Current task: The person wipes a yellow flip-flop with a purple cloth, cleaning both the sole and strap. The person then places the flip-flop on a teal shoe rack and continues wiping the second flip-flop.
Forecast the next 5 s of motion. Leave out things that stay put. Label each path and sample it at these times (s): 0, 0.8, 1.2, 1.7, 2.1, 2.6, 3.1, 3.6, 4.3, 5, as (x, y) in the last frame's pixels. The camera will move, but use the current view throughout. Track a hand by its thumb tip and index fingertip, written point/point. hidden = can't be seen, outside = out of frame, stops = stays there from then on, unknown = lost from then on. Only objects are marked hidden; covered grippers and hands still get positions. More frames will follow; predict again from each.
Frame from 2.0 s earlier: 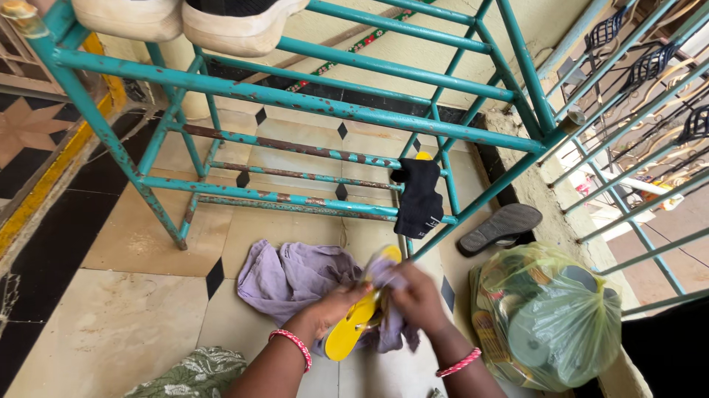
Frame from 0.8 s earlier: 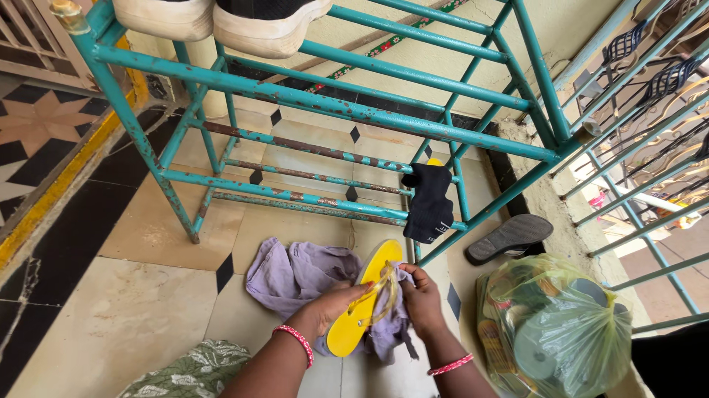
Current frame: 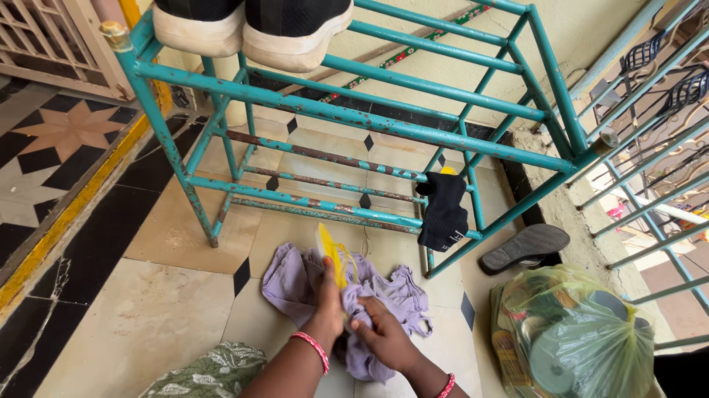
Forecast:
yellow flip-flop: (336, 269) (355, 293) (362, 295) (372, 303) (383, 316) (362, 285) (336, 271) (331, 260) (363, 284) (356, 273)
purple cloth: (352, 301) (324, 289) (331, 289) (334, 286) (337, 282) (327, 281) (351, 304) (349, 293) (326, 287) (331, 286)
left hand: (328, 263)/(345, 269) (356, 267)/(354, 273) (363, 272)/(364, 281) (382, 287)/(380, 288) (390, 303)/(395, 309) (357, 259)/(379, 284) (316, 249)/(334, 253) (311, 251)/(329, 251) (367, 261)/(347, 252) (353, 261)/(348, 258)
right hand: (353, 325)/(354, 301) (374, 310)/(367, 300) (382, 313)/(375, 302) (437, 282)/(430, 272) (447, 285)/(437, 272) (399, 299)/(390, 281) (386, 303)/(373, 298) (356, 315)/(347, 300) (378, 293)/(376, 274) (374, 311)/(368, 291)

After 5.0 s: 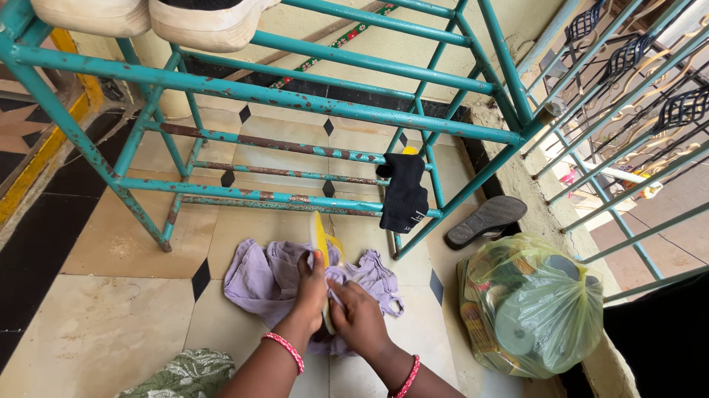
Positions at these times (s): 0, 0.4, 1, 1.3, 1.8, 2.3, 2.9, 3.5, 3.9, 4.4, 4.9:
yellow flip-flop: (322, 265) (350, 297) (350, 309) (336, 293) (305, 266) (321, 273) (323, 257) (323, 273) (332, 283) (345, 315) (349, 308)
purple cloth: (294, 282) (302, 281) (302, 280) (298, 283) (324, 295) (288, 286) (282, 285) (284, 284) (294, 288) (304, 279) (302, 278)
left hand: (318, 254)/(314, 251) (352, 272)/(359, 274) (349, 277)/(368, 304) (329, 261)/(355, 286) (296, 246)/(314, 253) (317, 256)/(327, 262) (303, 251)/(326, 254) (309, 251)/(340, 258) (328, 261)/(347, 271) (362, 312)/(355, 303) (362, 303)/(359, 299)
right hand: (340, 302)/(333, 282) (396, 267)/(388, 255) (391, 272)/(386, 259) (362, 296)/(360, 285) (341, 312)/(335, 299) (327, 305)/(330, 280) (338, 305)/(329, 287) (345, 301)/(331, 287) (358, 302)/(349, 286) (385, 294)/(370, 285) (393, 267)/(388, 256)

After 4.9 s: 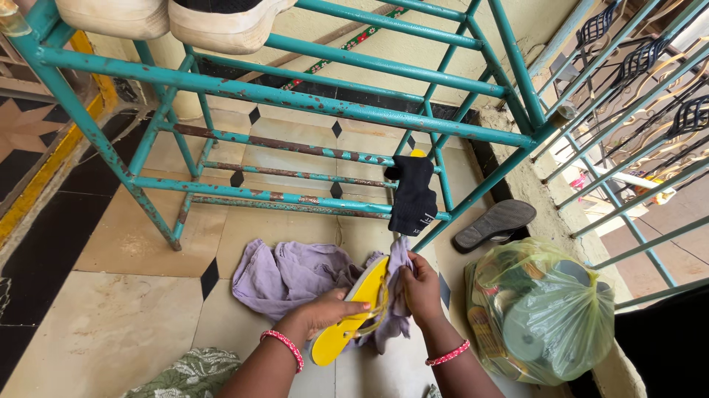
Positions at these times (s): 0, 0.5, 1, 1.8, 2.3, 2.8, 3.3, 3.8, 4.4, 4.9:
yellow flip-flop: (352, 311) (333, 280) (328, 282) (316, 258) (329, 284) (337, 317) (340, 316) (337, 290) (333, 289) (322, 282)
purple cloth: (307, 279) (292, 284) (297, 285) (322, 298) (293, 283) (298, 280) (296, 280) (297, 283) (295, 285) (289, 290)
left hand: (366, 306)/(363, 302) (341, 272)/(350, 275) (324, 260)/(339, 262) (298, 243)/(321, 247) (329, 263)/(340, 264) (359, 307)/(357, 295) (361, 303)/(358, 296) (337, 265)/(348, 274) (335, 267)/(334, 266) (319, 256)/(327, 264)
right hand: (397, 270)/(393, 259) (367, 290)/(357, 281) (336, 292)/(332, 268) (347, 315)/(338, 303) (356, 310)/(341, 298) (391, 284)/(380, 268) (387, 279)/(377, 265) (358, 300)/(347, 286) (346, 295)/(344, 272) (341, 307)/(336, 285)

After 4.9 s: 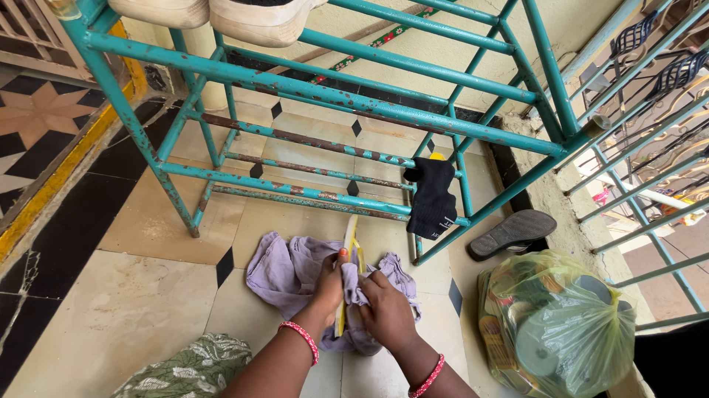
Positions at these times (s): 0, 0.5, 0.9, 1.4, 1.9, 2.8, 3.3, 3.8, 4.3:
yellow flip-flop: (345, 276) (330, 264) (349, 261) (349, 273) (355, 312) (364, 300) (337, 272) (346, 282) (338, 272)
purple cloth: (314, 282) (343, 291) (335, 293) (320, 273) (326, 271) (320, 272) (325, 294) (314, 278) (322, 295)
left hand: (343, 250)/(349, 259) (323, 240)/(340, 253) (342, 250)/(352, 252) (351, 260)/(363, 267) (376, 307)/(374, 297) (376, 295)/(379, 296) (340, 251)/(340, 252) (333, 253)/(341, 256) (314, 245)/(356, 265)
right hand: (364, 302)/(360, 280) (364, 327)/(347, 313) (374, 319)/(360, 302) (372, 302)/(361, 288) (405, 291)/(391, 278) (399, 283)/(393, 269) (394, 289)/(380, 279) (351, 307)/(348, 289) (404, 275)/(397, 266)

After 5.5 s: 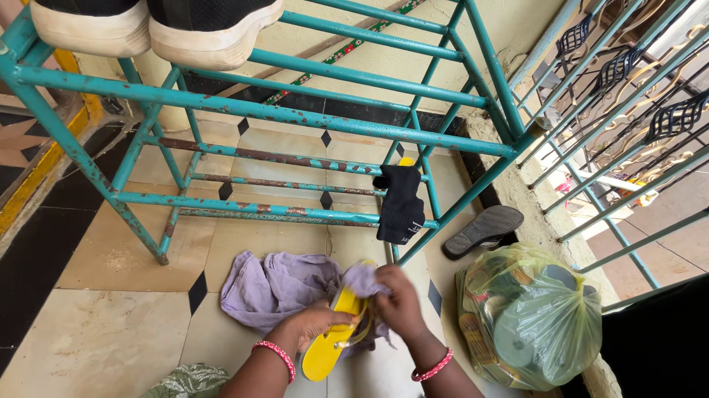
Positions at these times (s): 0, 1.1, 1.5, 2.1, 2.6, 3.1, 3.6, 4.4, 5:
yellow flip-flop: (339, 324) (334, 299) (326, 290) (309, 281) (332, 298) (338, 329) (332, 300) (309, 285) (302, 272)
purple cloth: (296, 290) (293, 288) (292, 291) (328, 311) (302, 293) (301, 283) (299, 288) (291, 303) (304, 316)
left hand: (358, 318)/(359, 316) (343, 277)/(349, 286) (318, 264)/(323, 265) (285, 260)/(319, 263) (341, 288)/(346, 294) (356, 334)/(359, 326) (344, 291)/(346, 287) (303, 265)/(309, 264) (288, 255)/(307, 258)
right hand: (386, 293)/(379, 279) (366, 287)/(366, 271) (344, 309)/(343, 295) (352, 321)/(340, 310) (355, 309)/(349, 305) (370, 300)/(361, 288) (359, 311)/(351, 308) (333, 314)/(327, 303) (369, 289)/(360, 285)

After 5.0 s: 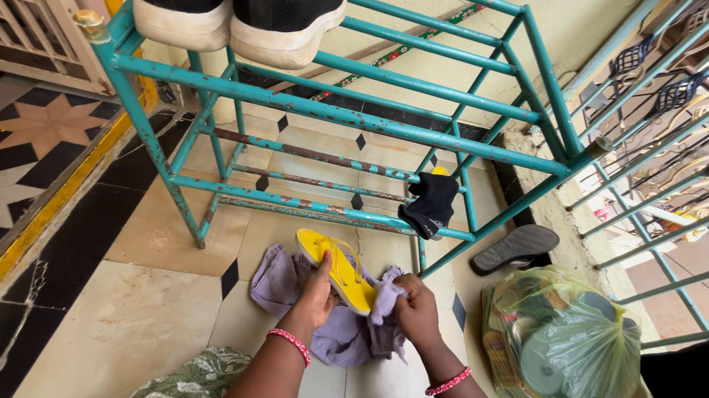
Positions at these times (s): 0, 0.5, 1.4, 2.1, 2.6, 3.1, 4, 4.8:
yellow flip-flop: (339, 272) (358, 287) (373, 325) (367, 318) (371, 303) (360, 291) (350, 274) (368, 299)
purple cloth: (338, 315) (323, 285) (335, 288) (341, 286) (331, 287) (326, 286) (345, 309) (327, 287)
left hand: (328, 254)/(344, 258) (364, 278)/(372, 284) (387, 325)/(389, 327) (383, 307)/(377, 313) (381, 282)/(384, 301) (347, 258)/(378, 279) (334, 257)/(351, 261) (352, 266)/(385, 289)
right hand: (405, 297)/(396, 292) (380, 309)/(372, 305) (438, 281)/(446, 269) (423, 293)/(420, 276) (398, 303)/(396, 296) (382, 301)/(383, 287) (377, 346)/(371, 341) (399, 309)/(396, 295)

